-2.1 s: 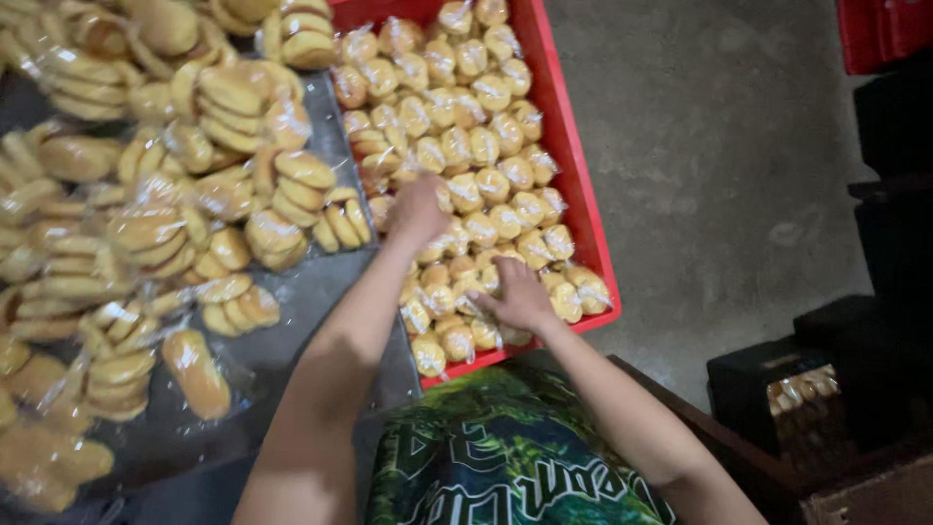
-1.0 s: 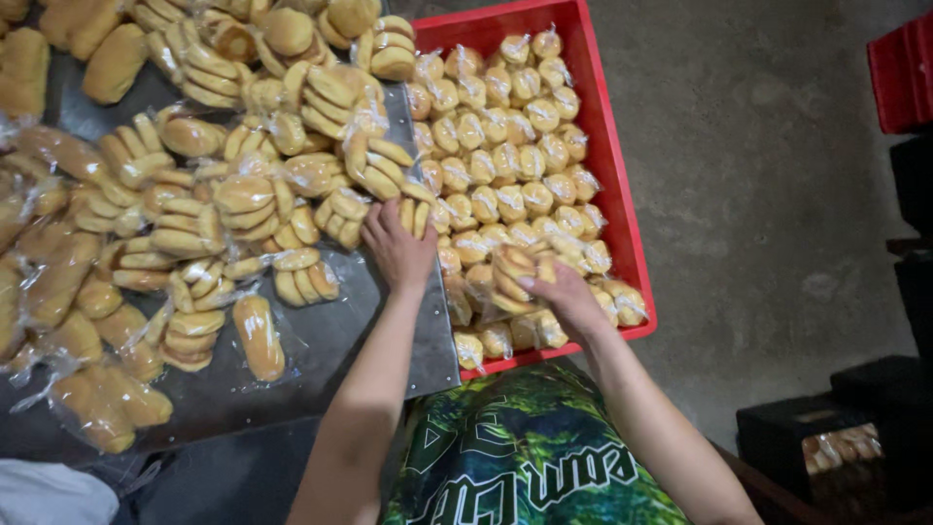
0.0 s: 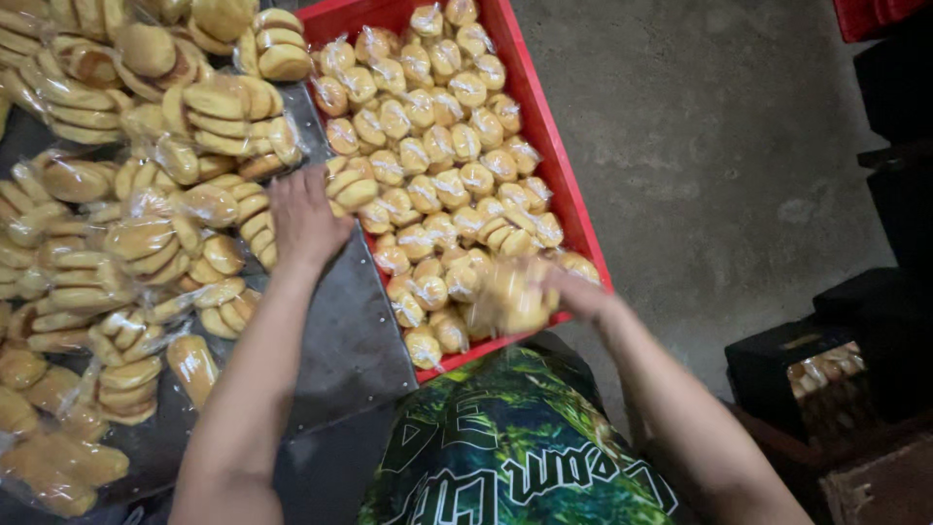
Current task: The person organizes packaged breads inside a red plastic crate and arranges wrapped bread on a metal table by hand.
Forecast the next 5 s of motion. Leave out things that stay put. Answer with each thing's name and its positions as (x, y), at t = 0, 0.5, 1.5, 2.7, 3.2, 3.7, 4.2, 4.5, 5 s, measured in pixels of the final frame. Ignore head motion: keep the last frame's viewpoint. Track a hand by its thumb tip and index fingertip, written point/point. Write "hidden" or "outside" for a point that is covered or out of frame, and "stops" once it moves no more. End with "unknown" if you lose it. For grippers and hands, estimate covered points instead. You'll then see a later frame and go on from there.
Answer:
wrapped pack of small buns: (512, 296) (499, 294) (547, 243) (544, 238) (525, 250) (528, 253) hidden hidden hidden
wrapped pack of small buns: (350, 185) (510, 192) (498, 238) (486, 254) (493, 258) (496, 260) hidden hidden hidden
wrapped pack of small buns: (262, 233) (262, 233) (262, 233) (262, 233) (262, 233) (262, 233) (262, 233) (287, 225) (345, 284)
wrapped pack of small buns: (230, 309) (230, 309) (230, 309) (230, 309) (230, 309) (230, 309) (230, 309) (250, 298) (309, 321)
left hand: (351, 214)/(329, 170) (504, 215)/(495, 174) (526, 248)/(519, 221) (493, 272)/(469, 221) (490, 268)/(489, 235) (515, 265)/(493, 226) (319, 337)/(295, 318) (283, 303)/(238, 301) (332, 320)/(309, 297)
right hand: (530, 281)/(509, 267) (513, 289)/(498, 279) (559, 254)/(557, 219) (520, 221)/(528, 212) (506, 243)/(506, 222) (521, 241)/(529, 224) (499, 215)/(514, 194) (330, 200)/(351, 162) (387, 263)/(381, 246)

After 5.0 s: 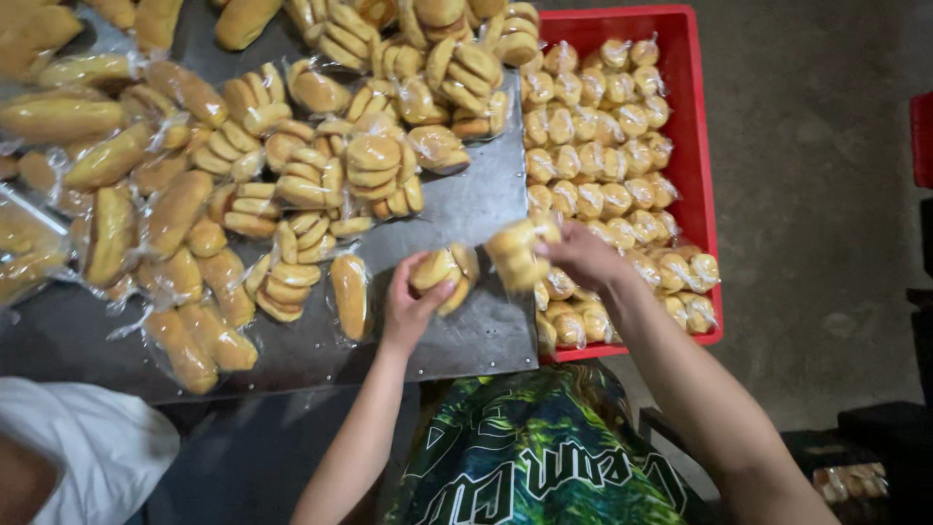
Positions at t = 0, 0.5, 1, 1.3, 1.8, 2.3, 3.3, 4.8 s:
wrapped pack of small buns: (445, 277) (530, 352) (629, 224) (561, 228) (573, 239) (575, 241) hidden hidden
wrapped pack of small buns: (373, 163) (386, 141) (571, 202) (526, 232) (537, 242) (546, 244) hidden hidden
wrapped pack of filled buns: hidden hidden (395, 186) (395, 186) (395, 186) (395, 186) (545, 280) hidden
wrapped pack of small buns: hidden hidden (324, 167) (324, 167) (324, 167) (324, 167) (324, 167) (589, 368)
left hand: (452, 285)/(431, 257) (403, 179)/(394, 122) (546, 229)/(552, 190) (536, 235)/(536, 220) (548, 244)/(541, 215) (560, 258)/(556, 206) (439, 248)/(403, 177) (375, 216)/(347, 162)
right hand: (529, 248)/(514, 233) (543, 339)/(522, 329) (624, 232)/(641, 215) (550, 238)/(578, 216) (568, 246)/(573, 225) (565, 235)/(580, 225) (549, 277)/(536, 266) (604, 370)/(565, 338)

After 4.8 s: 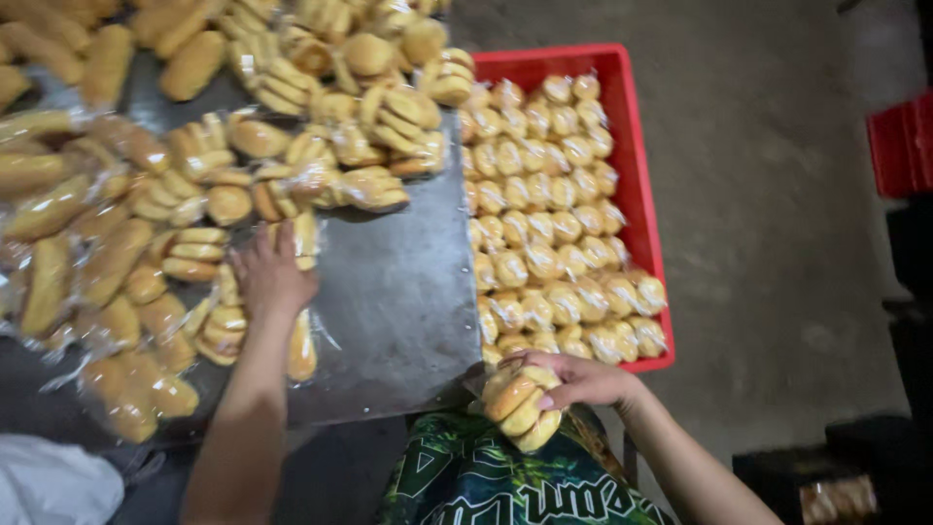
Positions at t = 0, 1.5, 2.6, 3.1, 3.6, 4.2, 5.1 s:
wrapped pack of small buns: (522, 405) (540, 258) (615, 191) hidden hidden hidden hidden
wrapped pack of small buns: (292, 241) (525, 234) (584, 194) hidden hidden hidden hidden
wrapped pack of small buns: (398, 118) (398, 118) (429, 89) (613, 318) (644, 211) (598, 216) hidden
wrapped pack of filled buns: hidden hidden hidden (400, 109) (400, 109) (400, 109) (378, 107)
left hand: (320, 268)/(285, 219) (519, 246)/(506, 220) (422, 134)/(382, 106) (590, 217)/(576, 199) (592, 244)/(577, 224) (575, 234)/(562, 206) (366, 132)/(358, 109)
right hand: (542, 405)/(508, 374) (558, 263)/(569, 233) (585, 366)/(587, 278) (611, 310)/(591, 290) (630, 246)/(640, 219) (587, 236)/(585, 234) (494, 178)/(507, 154)

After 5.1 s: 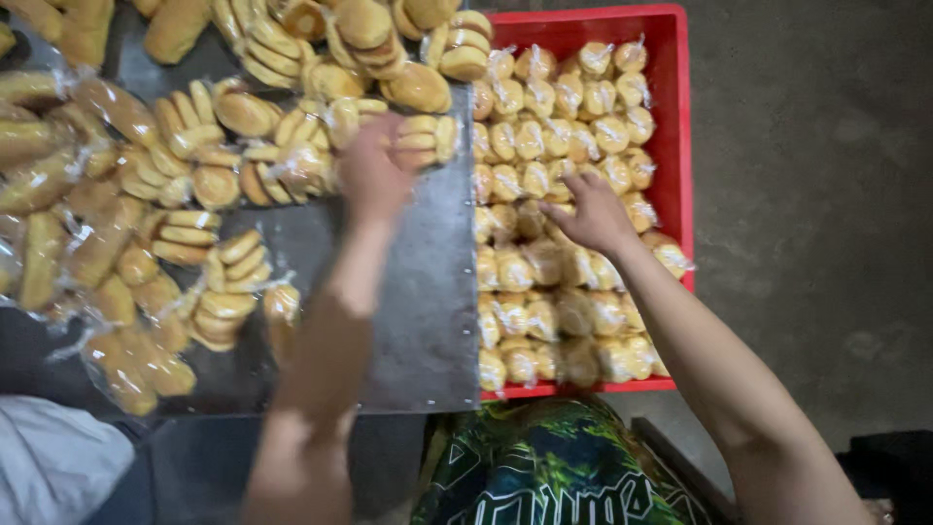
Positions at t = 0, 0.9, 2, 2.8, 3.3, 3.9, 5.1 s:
wrapped pack of filled buns: (423, 141) (417, 274) stops
wrapped pack of filled buns: hidden (452, 7) (554, 271) (572, 318) (566, 216) (545, 225) (549, 229)
wrapped pack of filled buns: hidden (556, 153) (556, 153) (556, 153) (556, 153) (556, 153) (647, 187)
wrapped pack of small buns: hidden outside (406, 162) (496, 210) (502, 227) (508, 221) hidden
left hand: (408, 154)/(400, 128) outside (444, 177)/(450, 166) (505, 232)/(508, 201) (490, 250)/(493, 231) (528, 243)/(519, 198) (572, 222)/(611, 220)
right hand: (542, 208)/(559, 179) outside (582, 277)/(580, 256) (611, 320)/(587, 300) (567, 221)/(579, 211) (553, 233)/(565, 222) (627, 196)/(651, 194)

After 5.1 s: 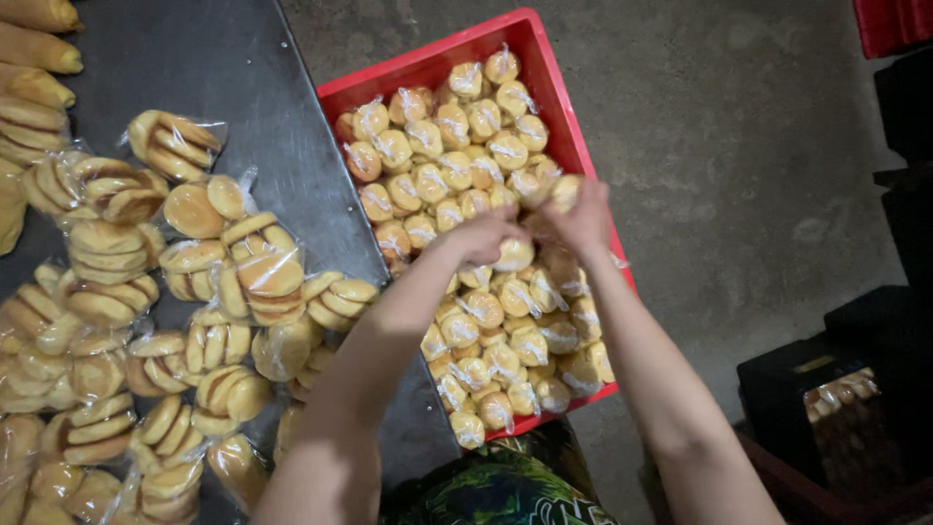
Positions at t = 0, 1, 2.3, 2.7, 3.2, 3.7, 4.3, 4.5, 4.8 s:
wrapped pack of filled buns: (551, 194) (529, 238) (554, 244) hidden hidden hidden hidden hidden hidden
wrapped pack of filled buns: (340, 300) (340, 300) (495, 395) (657, 291) (642, 202) (615, 200) (604, 201) (602, 199) (586, 222)
wrapped pack of small buns: (286, 349) (286, 349) (440, 262) (584, 232) (585, 227) (582, 220) (580, 220) (585, 215) (531, 244)
left hand: (493, 248)/(531, 231) (503, 273)/(501, 221) (439, 290)/(424, 238) (595, 242)/(604, 220) (601, 226)/(589, 197) (593, 230)/(582, 192) (591, 240)/(578, 191) (595, 234)/(582, 175) (525, 224)/(499, 200)
right hand: (537, 204)/(561, 190) (513, 232)/(542, 208) (503, 414)/(496, 366) (669, 297)/(673, 265) (632, 220)/(668, 200) (613, 207)/(630, 185) (604, 216)/(613, 196) (603, 220)/(612, 200) (596, 209)/(609, 191)

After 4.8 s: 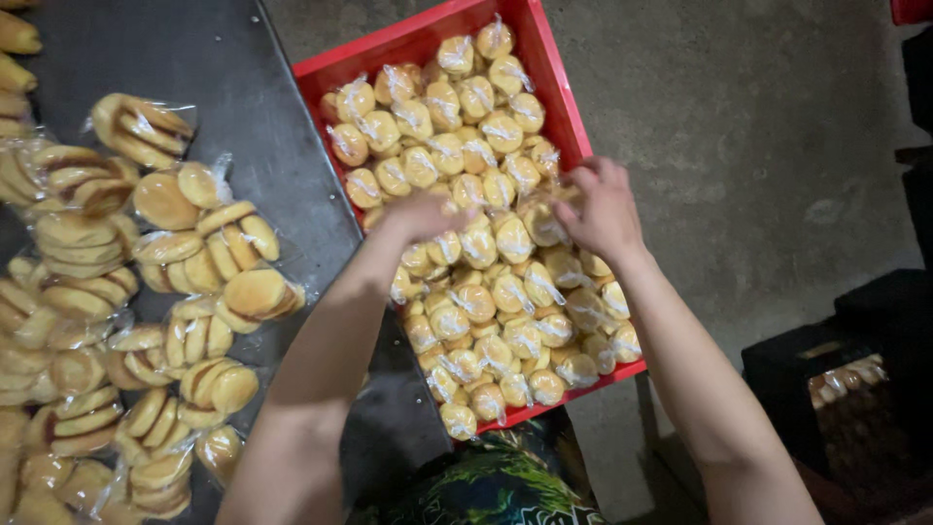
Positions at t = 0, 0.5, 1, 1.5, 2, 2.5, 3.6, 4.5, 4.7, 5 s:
wrapped pack of filled buns: (315, 367) (315, 367) (315, 367) (321, 340) (384, 364) (376, 366) (459, 175) (444, 193) (448, 193) (440, 199)
wrapped pack of small buns: (285, 429) (285, 429) (285, 429) (299, 401) (345, 379) (358, 374) (398, 167) (417, 205) (420, 209) (415, 214)
wrapped pack of filled buns: (548, 216) (512, 225) (512, 225) hidden hidden hidden hidden hidden hidden hidden
left hand: (481, 219)/(459, 194) (458, 219)/(457, 206) (446, 230)/(436, 194) (257, 405)/(241, 389) (334, 426)/(306, 388) (329, 411)/(307, 375) (391, 187)/(378, 144) (404, 228)/(397, 202) (392, 224)/(395, 204) (422, 224)/(406, 195)
right hand: (552, 204)/(566, 185) (485, 223)/(504, 198) (488, 214)/(508, 179) (339, 394)/(288, 364) (375, 388)/(385, 346) (350, 429)/(339, 370) (456, 203)/(478, 157) (446, 208)/(445, 178) (448, 214)/(449, 189) (441, 212)/(442, 189)

